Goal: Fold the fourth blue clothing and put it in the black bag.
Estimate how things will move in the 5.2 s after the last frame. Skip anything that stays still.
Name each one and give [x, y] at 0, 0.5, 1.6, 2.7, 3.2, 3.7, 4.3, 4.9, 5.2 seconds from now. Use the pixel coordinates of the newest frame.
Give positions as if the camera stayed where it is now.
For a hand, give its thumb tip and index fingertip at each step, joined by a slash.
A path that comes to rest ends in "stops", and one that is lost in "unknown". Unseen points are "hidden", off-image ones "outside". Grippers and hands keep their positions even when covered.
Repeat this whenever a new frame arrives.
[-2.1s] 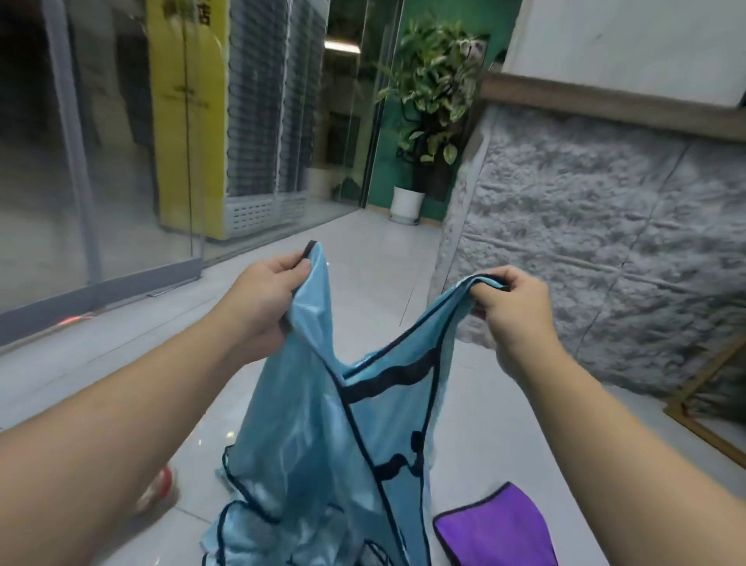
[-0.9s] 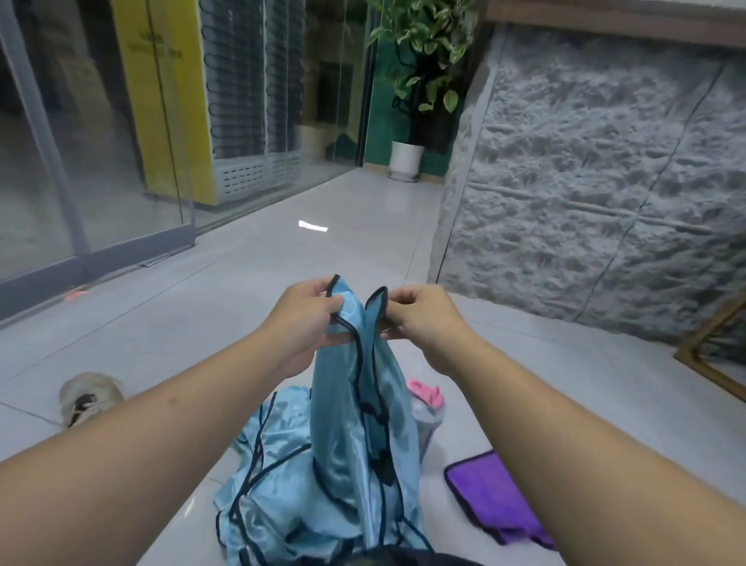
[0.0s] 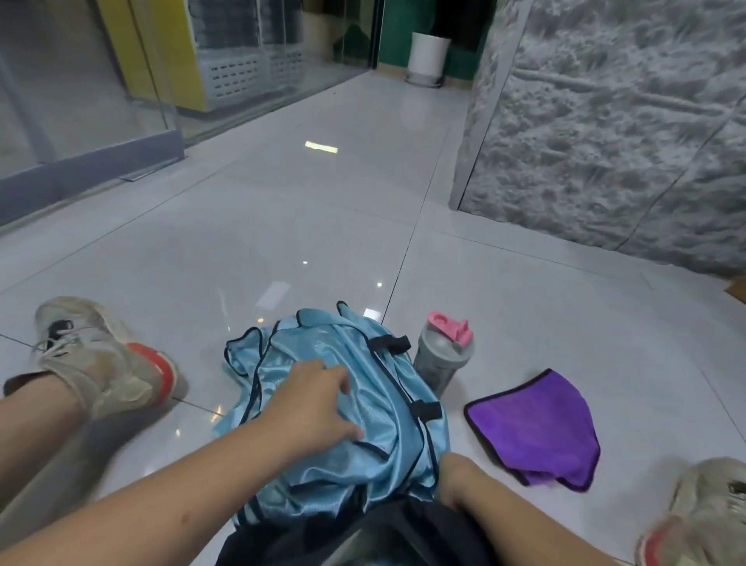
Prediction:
light blue sports vest with black trim: [361, 414] [354, 421] [389, 369] [506, 301] [566, 322] [533, 320] [438, 317] [435, 347] [499, 254]
left hand: [368, 434]/[349, 393] [278, 420]/[285, 397] [287, 166]/[289, 123] [292, 162]/[324, 37] [279, 214]/[319, 143] [329, 20]/[251, 38] outside outside outside
right hand: [421, 491]/[435, 478] [436, 403]/[440, 401] [597, 207]/[593, 214] outside outside outside outside [428, 16]/outside outside

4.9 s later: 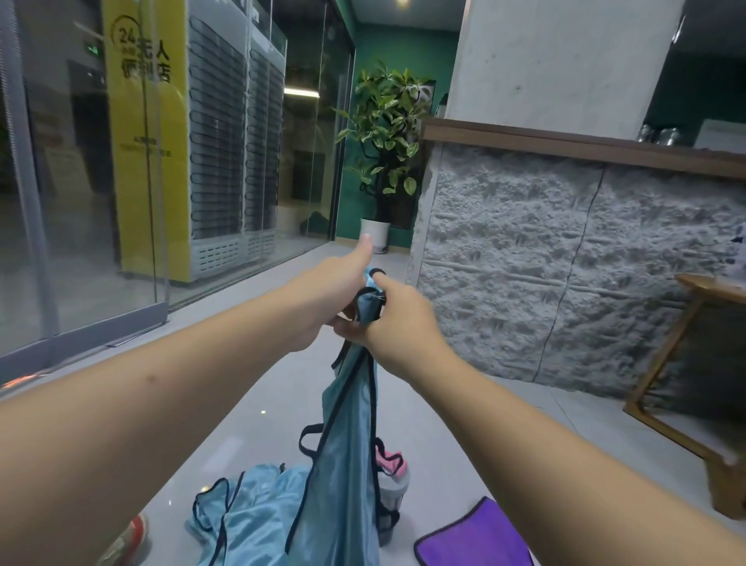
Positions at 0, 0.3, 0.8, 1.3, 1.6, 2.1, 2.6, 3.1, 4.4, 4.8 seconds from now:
light blue sports vest with black trim: [344, 449] [368, 404] [391, 395] [357, 403] [355, 408] [335, 428] [330, 430] [337, 427] [359, 456] [356, 480]
left hand: [367, 234]/[378, 299] [366, 245]/[383, 257] [365, 362]/[367, 351] [347, 326]/[352, 324] [338, 371]/[358, 358] [365, 348]/[368, 340] [345, 296]/[333, 314] [320, 302]/[310, 322] [324, 425]/[323, 385] [316, 402]/[303, 400]
right hand: [335, 320]/[356, 300] [408, 280]/[381, 244] [423, 265]/[413, 250] [429, 293]/[429, 232] [418, 297]/[411, 259] [394, 303]/[385, 308] [392, 351]/[346, 378] [377, 371]/[362, 372] [381, 381]/[371, 373] [396, 433]/[394, 426]

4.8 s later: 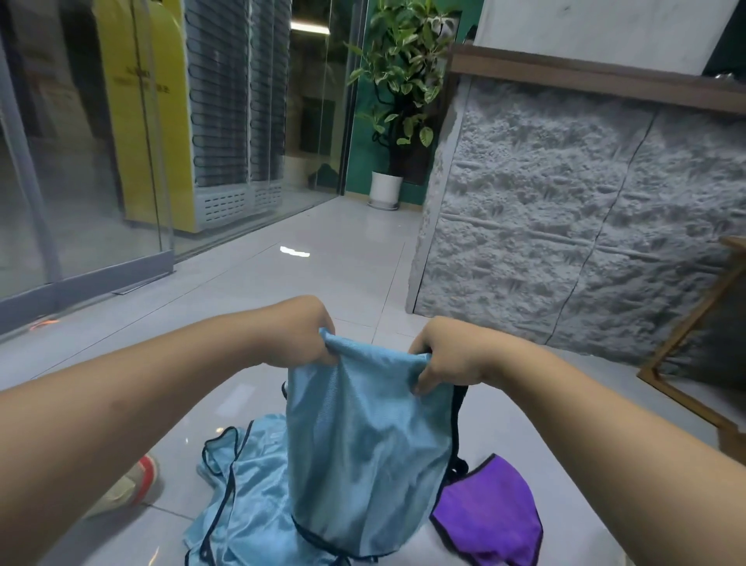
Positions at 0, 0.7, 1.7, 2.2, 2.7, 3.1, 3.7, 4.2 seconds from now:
light blue sports vest with black trim: [371, 441] [393, 417] [369, 414] [355, 415] [360, 420] [356, 430] [342, 560] outside
left hand: [327, 358]/[312, 355] [373, 381]/[379, 368] [344, 391]/[343, 322] [335, 399]/[342, 358] [335, 379]/[324, 373] [319, 365]/[327, 379] [320, 513]/[326, 512] outside
right hand: [415, 394]/[413, 387] [424, 317]/[413, 324] [429, 372]/[404, 333] [396, 408]/[390, 382] [417, 385]/[410, 383] [395, 401]/[396, 396] [409, 536]/[391, 521] outside

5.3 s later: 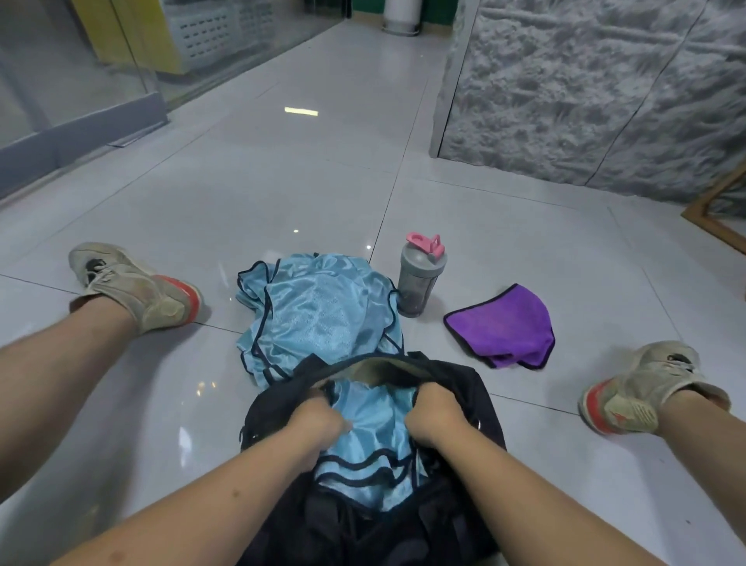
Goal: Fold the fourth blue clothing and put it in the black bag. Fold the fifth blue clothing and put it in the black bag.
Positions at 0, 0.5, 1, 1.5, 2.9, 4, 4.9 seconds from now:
light blue sports vest with black trim: [373, 443] [372, 440] [370, 448] [376, 474] [381, 401] stops
light blue sports vest with black trim: [324, 313] [324, 313] [324, 313] [324, 313] [330, 264] [374, 243] [376, 238]
left hand: [351, 417]/[325, 404] [351, 400]/[349, 394] [353, 485]/[341, 403] [383, 399]/[392, 379] [311, 241]/[316, 223] [392, 170]/[387, 127] [350, 246]/[326, 198]
right hand: [419, 412]/[417, 406] [384, 400]/[375, 373] [381, 475]/[394, 407] [373, 432]/[380, 427] [377, 215]/[377, 241] [399, 238]/[388, 253] [455, 171]/[439, 145]

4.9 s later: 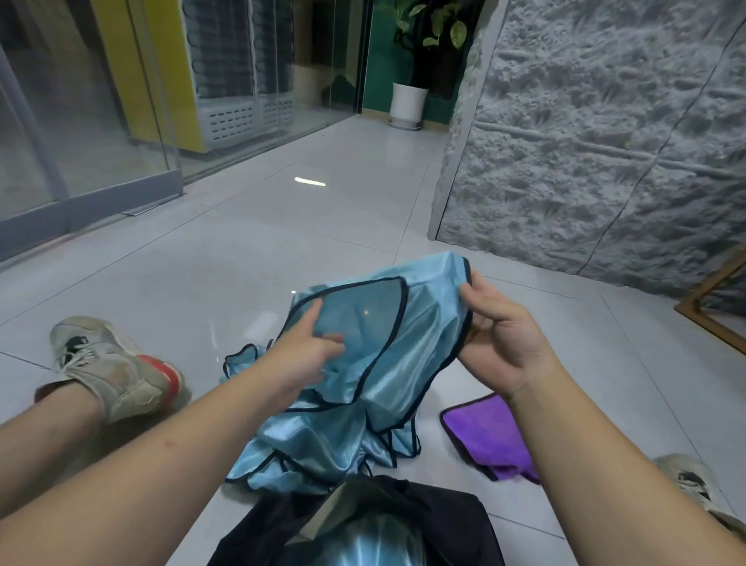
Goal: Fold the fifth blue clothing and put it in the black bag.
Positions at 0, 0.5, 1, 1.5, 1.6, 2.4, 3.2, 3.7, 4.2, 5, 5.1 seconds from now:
light blue sports vest with black trim: [373, 356] [387, 345] [384, 359] [383, 360] [390, 362] [451, 286] [377, 326] [448, 314] [461, 281] [469, 283] [463, 292]
left hand: [345, 348]/[325, 295] [343, 395]/[334, 416] [278, 380]/[276, 376] [266, 355]/[284, 361] [280, 324]/[298, 316] [287, 15]/outside [378, 119]/[401, 87] [408, 108]/[416, 62] [422, 231]/[405, 225] [467, 248]/[498, 155] [469, 254]/[503, 134]
right hand: [455, 291]/[439, 262] [484, 255]/[473, 224] [507, 285]/[499, 270] [521, 255]/[519, 249] [537, 239]/[537, 237] [666, 74]/[682, 33] [400, 180]/[380, 167] [488, 150]/[491, 89] [576, 86]/[571, 33] [545, 96]/[537, 45] [537, 103]/[529, 55]

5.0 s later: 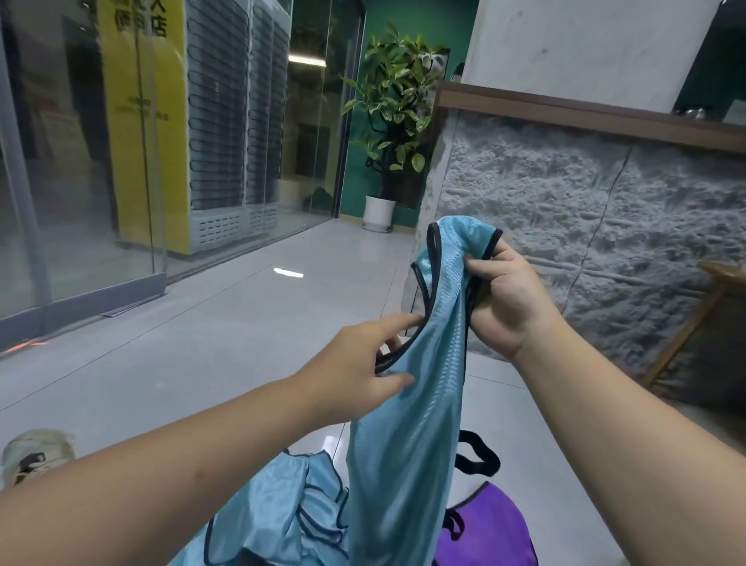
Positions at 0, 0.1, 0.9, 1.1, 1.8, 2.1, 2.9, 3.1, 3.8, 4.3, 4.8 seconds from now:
light blue sports vest with black trim: [414, 403] [410, 410] [404, 426] [403, 434] [399, 429] [393, 429] [355, 422] [353, 428] [334, 442] [363, 467] [333, 459]
left hand: [412, 372]/[428, 304] [414, 377]/[428, 294] [416, 386]/[416, 353] [415, 381]/[428, 330] [382, 417]/[383, 402] [370, 447]/[345, 426] [352, 358]/[362, 376] [349, 341]/[366, 355] [326, 299]/[350, 320] [339, 417]/[333, 358] [331, 380]/[348, 367]
right hand: [458, 263]/[447, 236] [453, 267]/[443, 240] [438, 285]/[431, 258] [436, 286]/[431, 259] [429, 294]/[419, 265] [452, 308]/[439, 275] [443, 283]/[445, 232] [434, 292]/[438, 259] [381, 392]/[371, 401] [399, 392]/[403, 393] [409, 432]/[390, 424]

